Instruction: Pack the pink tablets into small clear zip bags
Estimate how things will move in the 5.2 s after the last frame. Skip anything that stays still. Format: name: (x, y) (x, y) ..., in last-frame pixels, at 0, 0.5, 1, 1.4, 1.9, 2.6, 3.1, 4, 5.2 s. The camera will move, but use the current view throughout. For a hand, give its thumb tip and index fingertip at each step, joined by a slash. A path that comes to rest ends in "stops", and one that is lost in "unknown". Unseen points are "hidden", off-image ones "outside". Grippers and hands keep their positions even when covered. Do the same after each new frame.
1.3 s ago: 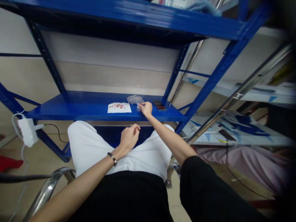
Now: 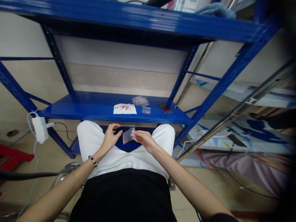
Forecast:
small clear zip bag: (129, 135) (130, 138) (128, 139) (129, 140) (129, 138) (128, 141) (130, 143) (129, 141) (126, 136)
left hand: (123, 130)/(122, 127) (132, 138)/(130, 142) (131, 137)/(129, 143) (130, 137)/(130, 141) (127, 140)/(127, 142) (127, 142)/(127, 143) (130, 141)/(130, 143) (131, 137)/(130, 142) (128, 139)/(126, 142)
right hand: (134, 131)/(133, 132) (131, 135)/(130, 136) (129, 137)/(128, 138) (130, 138)/(130, 138) (130, 139)/(130, 139) (130, 141)/(130, 142) (130, 141)/(131, 142) (130, 138)/(131, 139) (132, 139)/(132, 136)

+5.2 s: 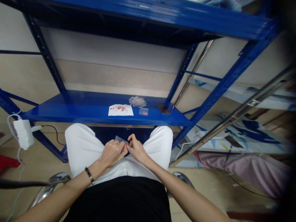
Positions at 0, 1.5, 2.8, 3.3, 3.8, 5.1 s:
small clear zip bag: (121, 141) (122, 94) (113, 101) (125, 89) hidden hidden
small clear zip bag: (144, 112) (144, 112) (144, 112) (144, 112) (144, 112) (128, 138)
left hand: (123, 145)/(122, 148) (117, 98)/(117, 96) (112, 101)/(116, 99) (125, 88)/(125, 88) (137, 94)/(133, 89) (126, 137)/(127, 138)
right hand: (128, 144)/(128, 140) (139, 137)/(135, 135) (136, 139)/(132, 140) (138, 136)/(134, 136) (143, 117)/(142, 113) (127, 138)/(128, 144)

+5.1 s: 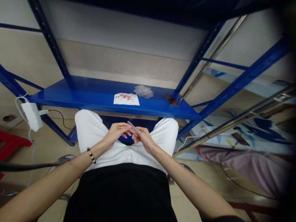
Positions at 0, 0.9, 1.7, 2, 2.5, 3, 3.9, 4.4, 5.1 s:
left hand: (132, 127)/(133, 128) (133, 129)/(133, 133) (135, 131)/(133, 136) (135, 132)/(134, 136) (133, 131)/(132, 136) (129, 134)/(127, 138) (128, 124)/(130, 126) (131, 126)/(131, 126) (133, 129)/(134, 130)
right hand: (133, 127)/(133, 133) (138, 123)/(135, 124) (132, 127)/(133, 133) (132, 128)/(132, 131) (131, 130)/(130, 132) (138, 131)/(136, 132) (139, 125)/(139, 121) (140, 125)/(140, 115) (128, 122)/(129, 122)

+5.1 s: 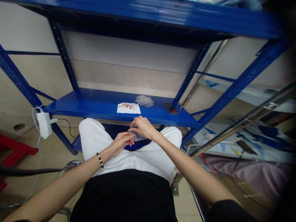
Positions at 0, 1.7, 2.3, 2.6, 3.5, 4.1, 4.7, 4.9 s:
small clear zip bag: (136, 136) (129, 98) (127, 102) (129, 105) (124, 103) (136, 105) (131, 99) (131, 99)
left hand: (135, 136)/(136, 136) (126, 97)/(127, 97) (128, 103)/(129, 99) (127, 108)/(129, 103) (122, 110)/(125, 107) (127, 115)/(127, 109) (129, 109)/(126, 102) (129, 101)/(127, 96)
right hand: (130, 129)/(131, 129) (146, 140)/(141, 139) (145, 139)/(140, 140) (143, 139)/(138, 140) (128, 106)/(128, 107) (134, 103)/(134, 104) (135, 96)/(134, 97) (135, 96)/(133, 97)

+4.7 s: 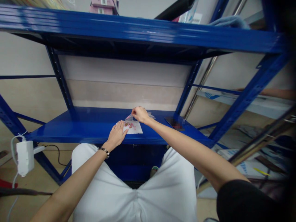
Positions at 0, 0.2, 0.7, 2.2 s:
left hand: (128, 129)/(125, 121) (127, 120)/(125, 114) (130, 115)/(129, 115) (126, 119)/(126, 118)
right hand: (135, 114)/(133, 115) (134, 114)/(132, 115) (136, 112)/(134, 113) (128, 115)/(128, 116)

